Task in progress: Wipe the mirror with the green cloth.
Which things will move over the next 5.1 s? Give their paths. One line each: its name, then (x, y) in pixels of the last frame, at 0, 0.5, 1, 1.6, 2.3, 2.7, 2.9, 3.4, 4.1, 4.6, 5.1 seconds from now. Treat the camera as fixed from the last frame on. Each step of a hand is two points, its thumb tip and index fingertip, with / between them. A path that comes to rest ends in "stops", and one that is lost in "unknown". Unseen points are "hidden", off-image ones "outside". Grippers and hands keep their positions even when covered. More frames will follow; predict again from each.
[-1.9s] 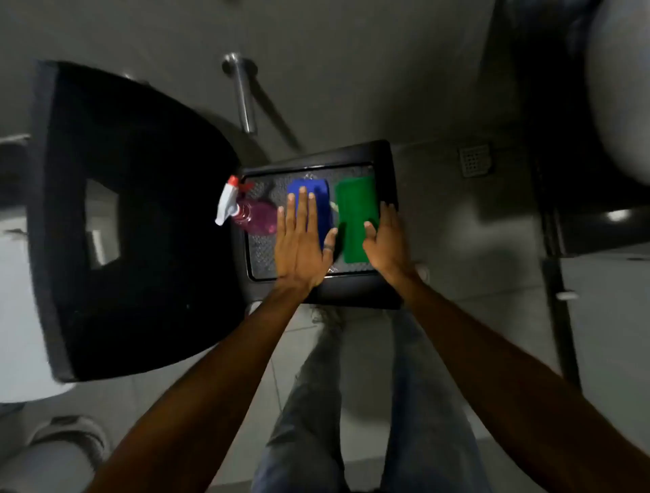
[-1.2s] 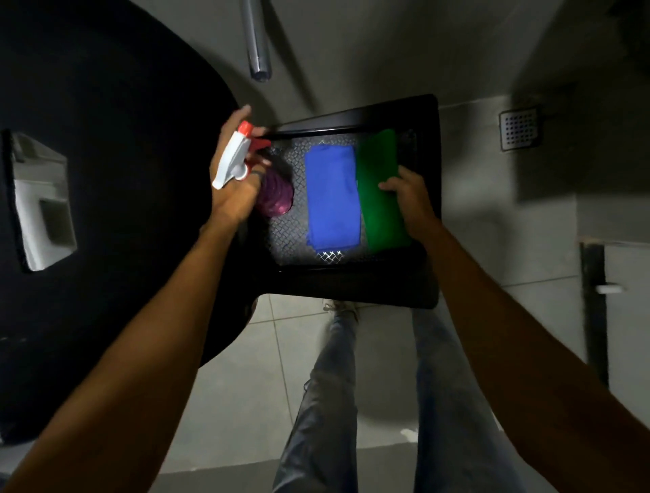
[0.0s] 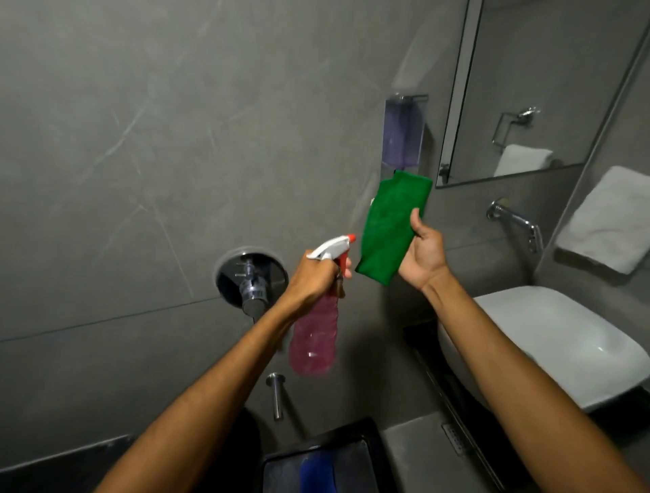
pink spray bottle: (317, 317) (319, 314) (306, 399) (272, 485) (281, 491) stops
green cloth: (392, 227) (399, 220) (390, 279) (370, 410) (398, 315) (482, 228) (512, 168) (485, 139) (589, 123) (472, 78) (605, 38)
left hand: (335, 252)/(349, 235) (325, 258)/(347, 228) (319, 362)/(334, 326) (286, 476)/(273, 477) (387, 327)/(392, 326) (465, 201)/(436, 193) (476, 99)/(459, 76) (453, 37)/outside (458, 31)/outside (456, 8)/outside outside
right hand: (411, 213)/(386, 213) (420, 203)/(393, 201) (402, 264)/(378, 265) (385, 396)/(364, 395) (431, 293)/(399, 292) (519, 216)/(488, 202) (545, 150)/(514, 145) (475, 137)/(489, 110) (584, 113)/(602, 99) (458, 77)/(468, 42) (606, 20)/outside

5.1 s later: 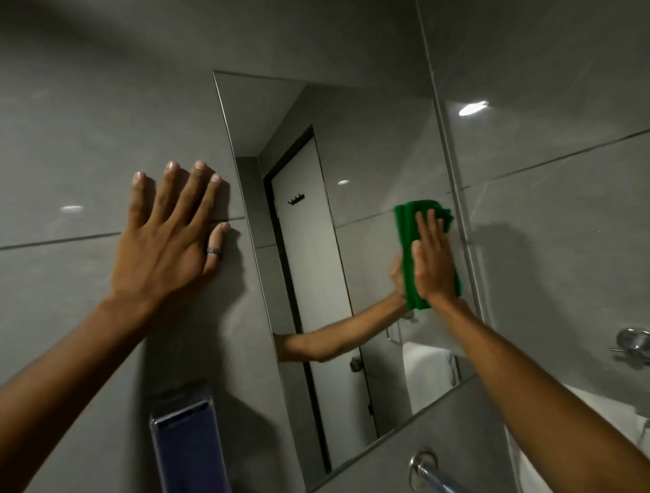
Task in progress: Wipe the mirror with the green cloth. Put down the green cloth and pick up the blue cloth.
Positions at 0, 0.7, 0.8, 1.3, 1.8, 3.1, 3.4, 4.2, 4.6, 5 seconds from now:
green cloth: (429, 254) (272, 193) (266, 165) (395, 123) (424, 207) outside hidden hidden hidden hidden
left hand: (224, 228)/(209, 174) (220, 223)/(197, 168) (221, 224)/(199, 171) stops
right hand: (420, 240)/(424, 215) (240, 187)/(241, 145) (233, 161)/(234, 118) (378, 100)/(387, 80) (414, 191)/(422, 169) outside outside unknown

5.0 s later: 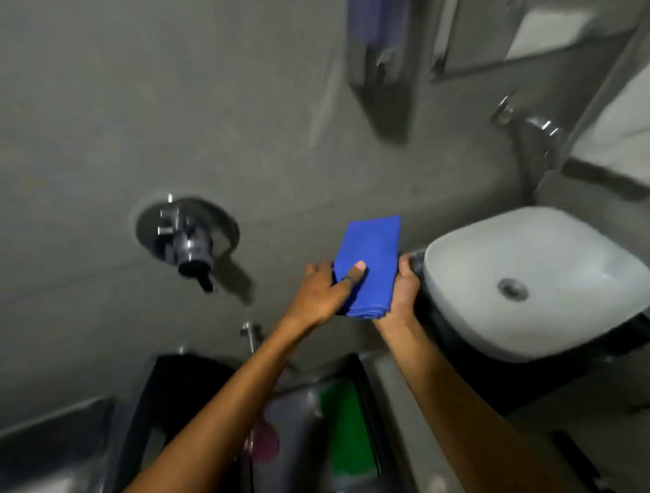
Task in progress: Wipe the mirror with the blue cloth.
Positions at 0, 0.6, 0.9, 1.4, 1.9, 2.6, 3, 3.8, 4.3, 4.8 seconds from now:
blue cloth: (368, 266) outside outside outside outside outside outside outside outside outside
left hand: (362, 267)/(354, 278) outside outside outside outside outside outside outside outside outside
right hand: (403, 255)/(364, 246) outside outside outside outside outside outside outside outside outside

